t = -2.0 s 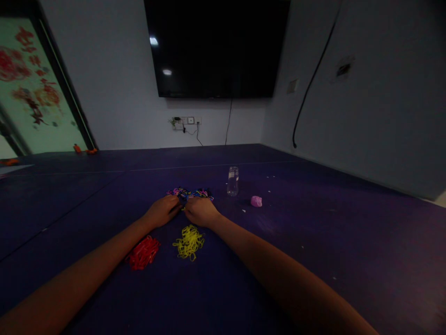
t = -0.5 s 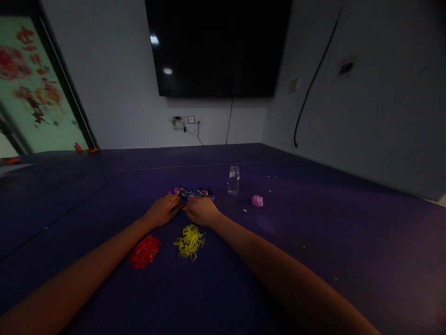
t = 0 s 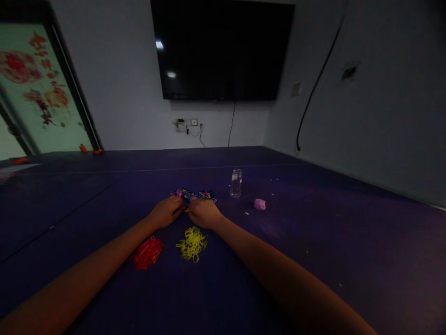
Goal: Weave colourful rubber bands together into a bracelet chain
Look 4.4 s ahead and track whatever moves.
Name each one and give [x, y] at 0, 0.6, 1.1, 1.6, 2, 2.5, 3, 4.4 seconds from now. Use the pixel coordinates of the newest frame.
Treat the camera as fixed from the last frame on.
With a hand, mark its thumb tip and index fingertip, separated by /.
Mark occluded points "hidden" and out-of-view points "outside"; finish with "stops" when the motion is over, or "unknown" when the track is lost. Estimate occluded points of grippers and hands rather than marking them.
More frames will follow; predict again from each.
small yellow rubber band: [187, 210] [188, 210] [188, 210] [189, 209] [192, 211] hidden hidden [204, 230]
right hand: [189, 212]/[191, 213] [189, 213]/[192, 213] [190, 212]/[192, 213] [190, 211]/[193, 212] [192, 216]/[194, 218] [191, 204]/[192, 219] [181, 210]/[187, 223] [196, 207]/[197, 208]

